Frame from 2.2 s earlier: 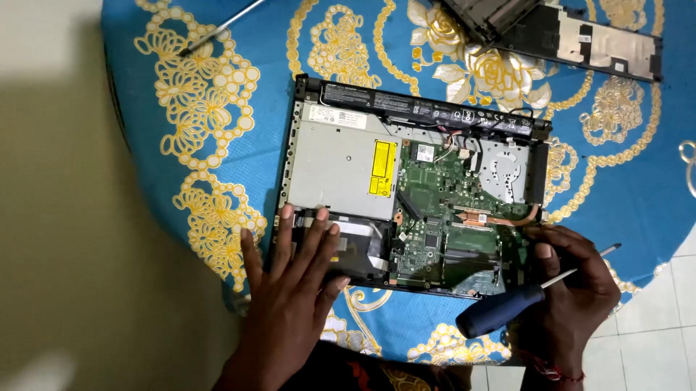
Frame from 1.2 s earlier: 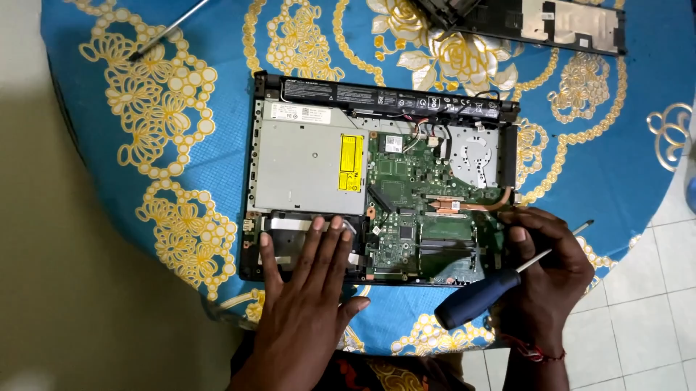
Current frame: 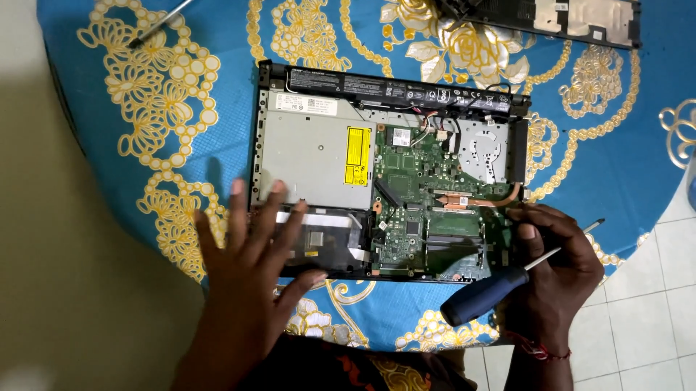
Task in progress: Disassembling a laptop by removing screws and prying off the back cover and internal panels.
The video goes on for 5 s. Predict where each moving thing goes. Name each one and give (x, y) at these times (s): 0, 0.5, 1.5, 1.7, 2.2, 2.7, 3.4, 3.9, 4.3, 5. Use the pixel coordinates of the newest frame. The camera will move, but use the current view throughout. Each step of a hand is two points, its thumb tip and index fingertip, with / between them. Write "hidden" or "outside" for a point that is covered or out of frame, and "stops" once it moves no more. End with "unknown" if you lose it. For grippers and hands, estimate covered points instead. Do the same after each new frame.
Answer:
blue-handled screwdriver: (513, 277) (512, 277) (591, 253) (615, 190) (600, 109) (570, 113) hidden hidden hidden hidden
hard drive caddy with clear film: (322, 239) (322, 239) (319, 234) (314, 230) (189, 137) (211, 140) (203, 124) (211, 121) (215, 118) (202, 117)
laptop bottom cover: (459, 9) (459, 9) (459, 9) (459, 9) (459, 9) (459, 9) (459, 9) outside outside outside
left hand: (323, 274)/(302, 207) (334, 277)/(317, 205) (315, 274)/(314, 222) (300, 261)/(311, 237) (170, 172)/(173, 148) (222, 175)/(212, 157) (234, 173)/(189, 111) (243, 162)/(188, 106) (242, 155)/(198, 108) (225, 155)/(188, 108)
right hand: (517, 227)/(524, 222) (519, 227)/(523, 221) (597, 211)/(607, 199) (618, 197)/(606, 198) (609, 143)/(586, 143) (585, 139)/(565, 140) (529, 23)/(523, 20) outside/(489, 2) outside (647, 84)/(666, 38)

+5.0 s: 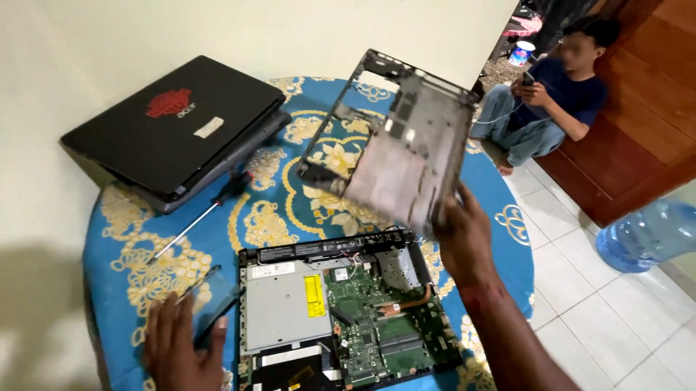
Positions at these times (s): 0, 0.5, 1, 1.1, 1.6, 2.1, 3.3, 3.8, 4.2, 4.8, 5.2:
blue-handled screwdriver: hidden hidden (440, 224) (440, 224) (443, 220) (439, 223) (452, 217) (519, 222) (527, 247) (521, 311) (534, 317)
laptop bottom cover: (389, 141) (371, 279) (267, 323) (271, 332) (318, 335) (331, 324) (327, 332) (331, 322) (337, 326) (339, 321) (344, 322)
left hand: (222, 327)/(194, 300) (279, 360)/(252, 318) (120, 385)/(128, 359) (119, 366)/(130, 337) (218, 348)/(212, 326) (304, 324)/(292, 287) (403, 294)/(394, 255) (390, 271)/(380, 234) (384, 250)/(380, 234) (403, 247)/(407, 242) (439, 276)/(420, 257)
right hand: (449, 202)/(451, 179) outside/(424, 336) outside (477, 357)/(480, 356) (484, 257)/(485, 240) (477, 255)/(479, 245) (492, 251)/(490, 249) (472, 259)/(473, 255) (469, 265)/(469, 264) (465, 273)/(449, 259) (452, 284)/(447, 276)

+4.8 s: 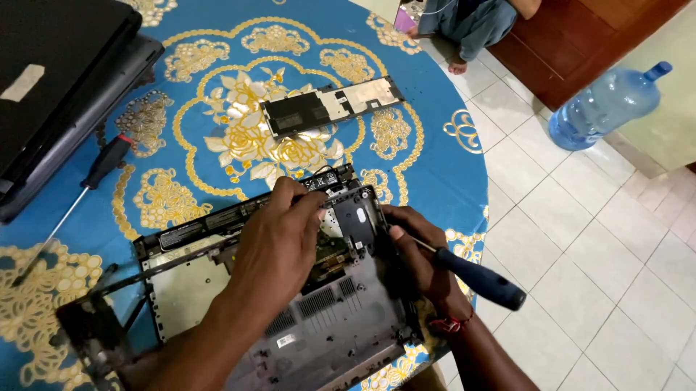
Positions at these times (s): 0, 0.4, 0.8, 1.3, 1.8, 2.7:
blue-handled screwdriver: (451, 262) (462, 272) (470, 280) (469, 274) (443, 265) (432, 277)
laptop bottom cover: (248, 310) (246, 315) (234, 323) (271, 317) (276, 305) (267, 318)
left hand: (317, 207)/(325, 199) (358, 237)/(338, 217) (357, 234)/(343, 222) (162, 280)/(111, 239) (123, 319)/(129, 279) (125, 310)/(139, 295)
right hand: (395, 223)/(378, 209) (377, 241)/(372, 232) (377, 243)/(373, 233) (388, 237)/(382, 235) (403, 228)/(399, 230) (393, 229)/(386, 244)

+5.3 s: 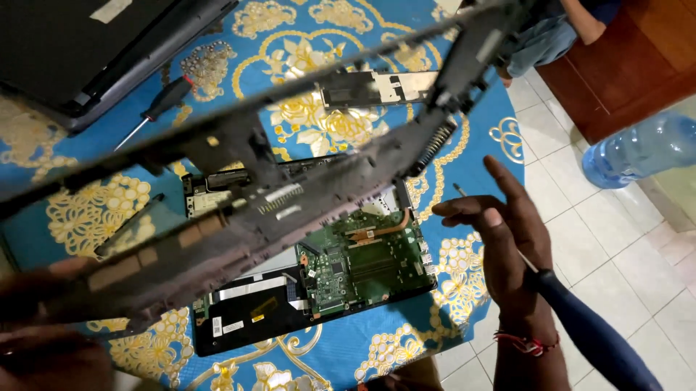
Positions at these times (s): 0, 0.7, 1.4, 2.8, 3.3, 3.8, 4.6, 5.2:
blue-handled screwdriver: (549, 287) (527, 238) (479, 225) (472, 251) (475, 237) (474, 244) (473, 259) (461, 301)
laptop bottom cover: (261, 185) (322, 175) (300, 157) (288, 186) (299, 178) (297, 189) (326, 213) (319, 248)
left hand: (58, 274)/(77, 273) (120, 190)/(123, 166) (143, 152)/(124, 126) (147, 188)/(126, 159) (150, 185)/(141, 165) (160, 195)/(143, 173) (189, 245)/(179, 223) (196, 316)/(213, 300)
right hand: (491, 212)/(487, 160) (485, 166)/(493, 149) (448, 170)/(453, 157) (435, 197)/(439, 180) (443, 184)/(445, 175) (446, 191)/(449, 178) (435, 219)/(449, 182) (442, 255)/(441, 219)

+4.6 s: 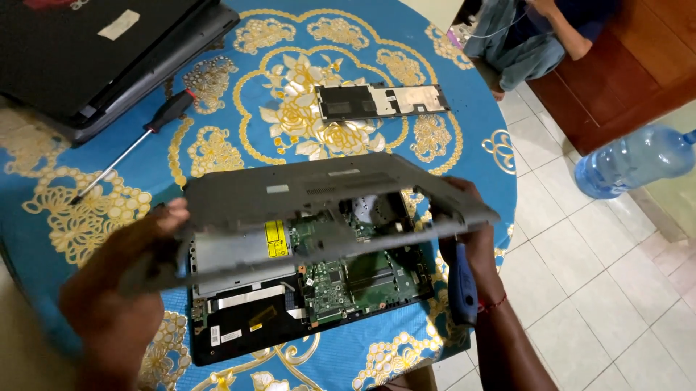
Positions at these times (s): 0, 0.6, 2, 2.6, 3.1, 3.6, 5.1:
blue-handled screwdriver: (461, 256) (452, 299) (456, 298) (460, 297) (459, 288) (457, 284) (416, 278)
hard drive caddy with clear film: (148, 248) (148, 248) (148, 248) (148, 248) (148, 248) (117, 187) (130, 200)
laptop bottom cover: (315, 215) (312, 251) (302, 243) (301, 236) (304, 231) (315, 228) (296, 254)
left hand: (182, 250)/(172, 228) (190, 322)/(207, 305) (199, 319)/(197, 258) (218, 288)/(191, 239) (219, 284)/(196, 242) (168, 240)/(158, 206) (223, 246)/(189, 214)
right hand: (423, 219)/(435, 183) (433, 254)/(430, 220) (428, 248)/(410, 230) (431, 251)/(414, 226) (431, 246)/(416, 220) (429, 247)/(417, 221) (400, 229)/(395, 199)

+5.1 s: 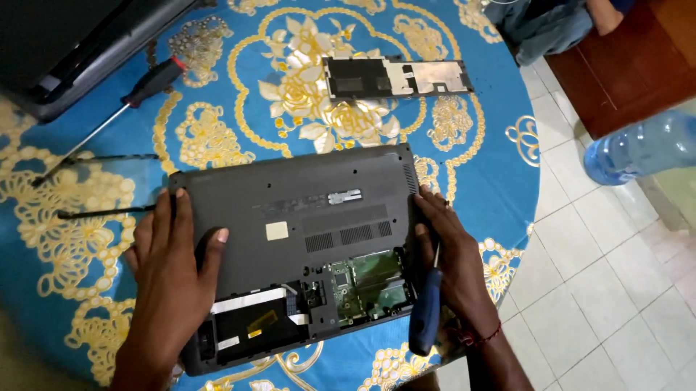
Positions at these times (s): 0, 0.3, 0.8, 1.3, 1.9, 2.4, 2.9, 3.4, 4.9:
blue-handled screwdriver: (432, 285) (427, 281) (467, 288) (429, 327) (413, 328) (411, 325) (421, 325) (429, 326) hidden
laptop bottom cover: (302, 250) (295, 251) (298, 242) (303, 243) (301, 244) (301, 243) (314, 241) stops
opened laptop with exposed motherboard: (315, 293) (315, 293) (315, 293) (315, 293) (315, 293) (315, 293) (315, 293) (315, 293) (300, 284)
left hand: (220, 236)/(182, 197) (267, 226)/(239, 178) (301, 226)/(278, 173) (244, 271)/(221, 200) (202, 317)/(190, 243) (205, 313)/(189, 241) (228, 299)/(193, 245) (238, 240)/(198, 191) (231, 194)/(234, 150)
right hand: (418, 230)/(414, 196) (414, 228)/(413, 195) (446, 226)/(434, 204) (408, 274)/(433, 230) (404, 275)/(426, 233) (402, 273)/(422, 232) (408, 273)/(424, 237) (411, 275)/(425, 241) (411, 371)/(390, 339)

